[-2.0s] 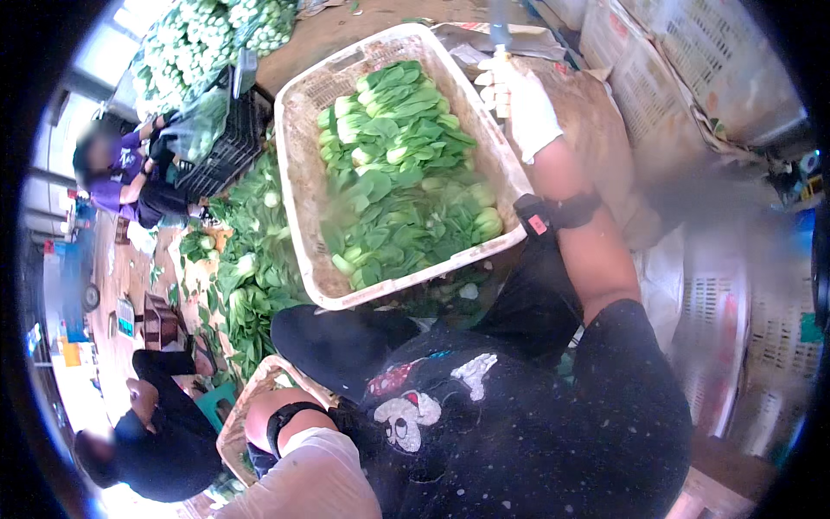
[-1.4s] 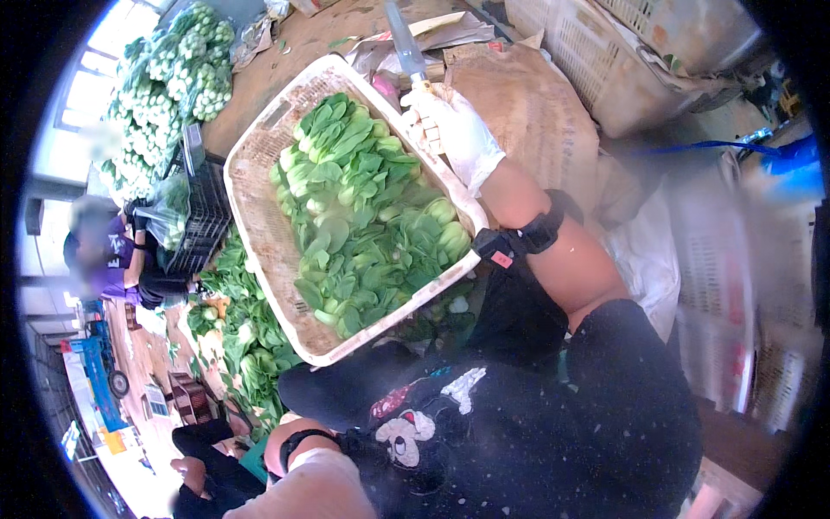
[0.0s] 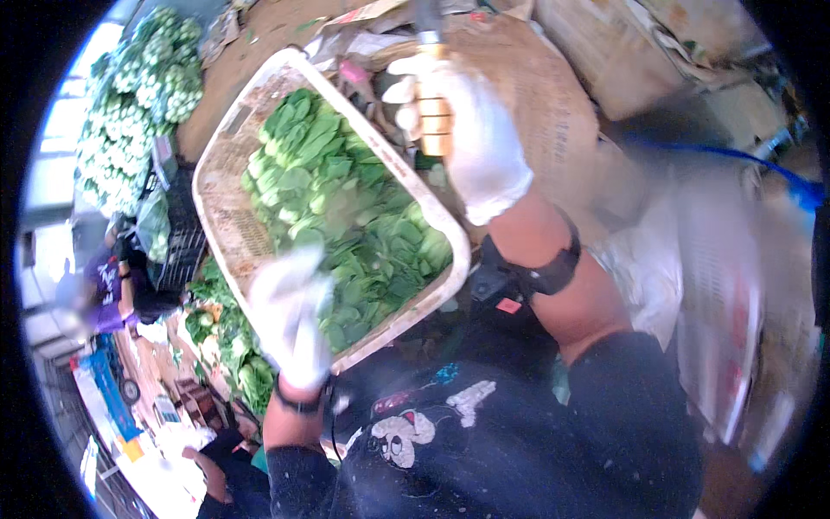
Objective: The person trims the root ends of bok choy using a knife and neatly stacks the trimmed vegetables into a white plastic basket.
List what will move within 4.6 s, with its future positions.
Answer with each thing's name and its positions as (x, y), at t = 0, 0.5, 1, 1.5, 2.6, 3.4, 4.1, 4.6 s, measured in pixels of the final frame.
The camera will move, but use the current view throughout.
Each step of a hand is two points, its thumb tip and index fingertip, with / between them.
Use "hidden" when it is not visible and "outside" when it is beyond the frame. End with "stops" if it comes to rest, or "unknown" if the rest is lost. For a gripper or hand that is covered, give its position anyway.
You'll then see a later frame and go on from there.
knife with wooden handle: (431, 65) (378, 61) (372, 51) (348, 85) (400, 98) (341, 106) (291, 273) (258, 345)
bok choy head: hidden (404, 229) (360, 251) (229, 348) hidden hidden hidden hidden
bok choy head: (432, 247) (432, 247) (432, 247) (432, 247) (426, 239) (235, 378) hidden hidden
left hand: (334, 299)/(335, 279) (431, 223)/(407, 204) (373, 267)/(349, 238) (199, 365)/(201, 349) (427, 268)/(409, 233) (237, 378)/(237, 360) (302, 315)/(283, 304) (292, 353)/(296, 334)
right hand: (431, 70)/(392, 79) (415, 71)/(380, 78) (419, 65)/(386, 77) (405, 74)/(373, 85) (413, 58)/(402, 71) (376, 103)/(378, 106) (328, 254)/(330, 243) (303, 340)/(301, 328)

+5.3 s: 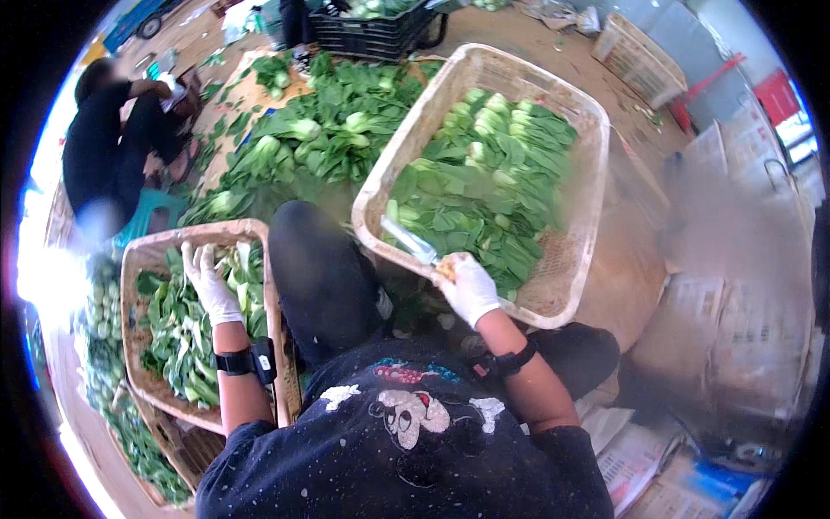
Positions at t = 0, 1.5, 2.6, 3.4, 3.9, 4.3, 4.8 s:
knife with wooden handle: (418, 249) (598, 110) (604, 119) stops
bok choy head: hidden hidden hidden hidden (528, 192) (535, 168) (401, 73)
bok choy head: hidden (505, 165) (513, 191) (512, 219) (516, 224) (511, 207) (455, 186)
left hand: (204, 250)/(185, 246) (475, 202)/(476, 188) (477, 193)/(477, 186) (478, 193)/(478, 187) (480, 194)/(479, 186) (505, 203)/(494, 160) (466, 171)/(447, 160)
right hand: (436, 274)/(447, 265) (603, 122)/(613, 118) (501, 177)/(510, 167) (507, 228)/(503, 201) (516, 225)/(516, 197) (492, 214)/(520, 175) (413, 90)/(415, 73)

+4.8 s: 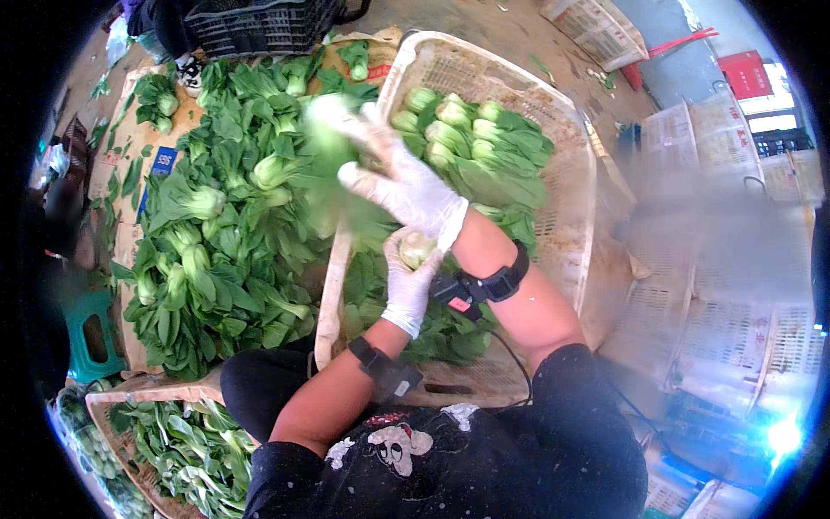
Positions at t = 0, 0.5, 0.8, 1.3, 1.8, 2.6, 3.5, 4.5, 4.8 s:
knife with wooden handle: (603, 153) (603, 153) (603, 153) (603, 153) (592, 139) (277, 494) (229, 460) (496, 221) outside
bok choy head: (416, 249) (455, 273) (440, 266) (434, 265) (409, 245) (245, 420) (221, 511) hidden hidden
bok choy head: (482, 218) (482, 218) (486, 207) (483, 207) hidden hidden hidden (439, 221) (270, 460)
left hand: (436, 252)/(407, 230) (482, 288)/(452, 245) (468, 275)/(435, 243) (455, 274)/(413, 231) (446, 249)/(426, 225) (290, 467)/(232, 439) outside (223, 413)/(188, 364) (330, 505)/(260, 451)
right hand: (358, 174)/(354, 129) (495, 219)/(497, 199) (488, 228)/(498, 201) (473, 241)/(483, 193) (589, 135)/(614, 123) (333, 444)/(294, 445) (235, 441)/(227, 420) (440, 255)/(459, 214) (311, 478)/(287, 450)

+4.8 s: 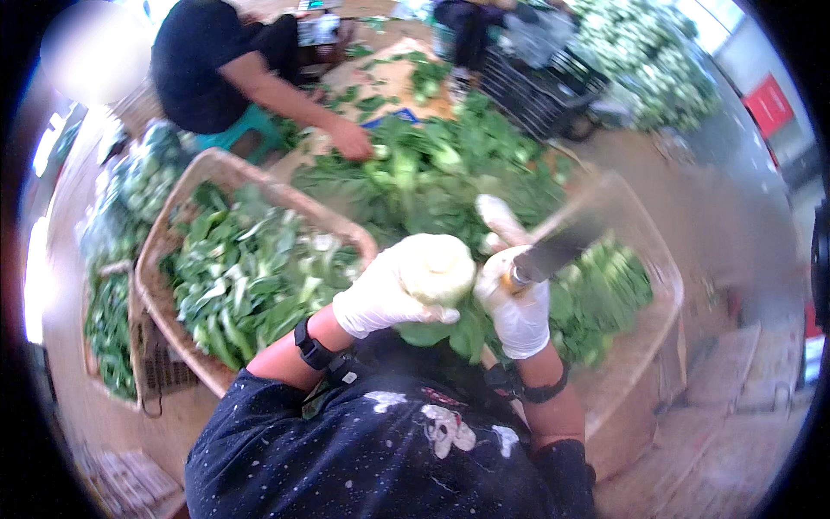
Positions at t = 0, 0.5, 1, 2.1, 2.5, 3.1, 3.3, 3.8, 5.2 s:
knife with wooden handle: (545, 257) (236, 309) (249, 301) (273, 225) (501, 124) (560, 265) (569, 270) (610, 233) hidden
bok choy head: (436, 270) (257, 289) (236, 311) (278, 312) hidden hidden hidden hidden hidden
bok choy head: (569, 276) (569, 276) (569, 276) (569, 276) (569, 276) (570, 270) (577, 274) (569, 253) (260, 306)
left hand: (447, 325)/(452, 252) (283, 312)/(261, 272) (265, 328)/(244, 303) (244, 304)/(255, 291) (237, 273)/(215, 251) (305, 260)/(298, 222) (298, 254)/(291, 217) (446, 283)/(443, 216) (280, 313)/(261, 293)
right hand: (472, 289)/(491, 253) (307, 302)/(291, 282) (291, 288)/(293, 288) (269, 282)/(282, 261) (446, 147)/(454, 145) (562, 282)/(563, 266) (569, 288)/(574, 269) (564, 271)/(583, 246) (326, 269)/(327, 272)

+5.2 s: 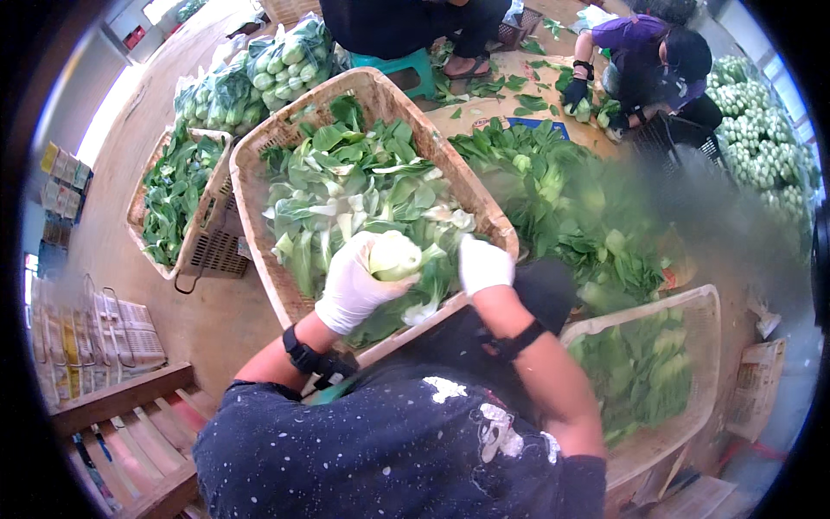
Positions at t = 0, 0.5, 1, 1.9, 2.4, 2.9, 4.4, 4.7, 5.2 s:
knife with wooden handle: hidden (475, 227) (459, 214) (650, 341) (651, 339) (664, 360) (684, 369) (662, 308) (466, 229)
bok choy head: (393, 256) (446, 277) (441, 245) hidden hidden hidden hidden hidden hidden
bok choy head: hidden hidden hidden hidden hidden (661, 357) (674, 355) (611, 302) (375, 230)
left hand: (408, 272)/(394, 241) (425, 281)/(424, 255) (432, 268)/(442, 230) (579, 287)/(592, 264) (581, 287)/(589, 281) (584, 282)/(587, 283) (590, 291)/(598, 280) (599, 343)/(617, 270) (392, 261)/(396, 203)
right hand: (463, 248)/(460, 250) (457, 275)/(457, 248) (458, 235)/(466, 221) (641, 341)/(650, 347) (641, 338)/(652, 346) (657, 353)/(664, 359) (664, 358)/(683, 355) (619, 328)/(636, 297) (462, 238)/(468, 213)

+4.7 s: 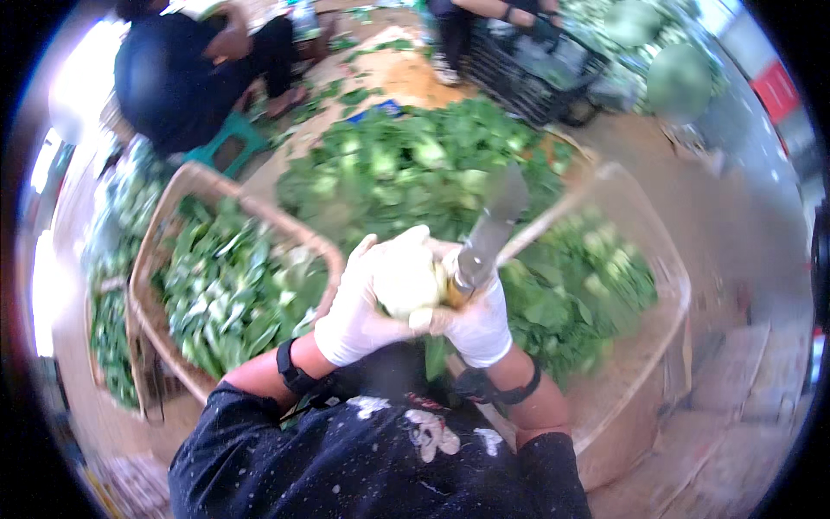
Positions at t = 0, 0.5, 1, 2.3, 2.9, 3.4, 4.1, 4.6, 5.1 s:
knife with wooden handle: (482, 247) (265, 278) (229, 332) (232, 294) (218, 290) (460, 141) (582, 269) (601, 280) (535, 263)
bok choy head: (406, 276) (197, 322) (228, 321) (231, 330) (232, 326) hidden hidden hidden hidden
bok choy head: hidden hidden hidden hidden (599, 295) (599, 295) (596, 287) (548, 275) (490, 282)
left hand: (425, 324)/(405, 236) (210, 343)/(206, 291) (251, 338)/(233, 310) (244, 357)/(230, 303) (225, 327)/(225, 302) (207, 292)/(185, 284) (486, 268)/(494, 216) (521, 305)/(530, 246) (473, 309)/(475, 255)
right hand: (418, 304)/(442, 251) (268, 287)/(259, 264) (256, 328)/(242, 317) (238, 339)/(246, 307) (232, 335)/(241, 298) (432, 172)/(431, 171) (592, 286)/(597, 283) (547, 294)/(567, 280) (476, 306)/(503, 254)

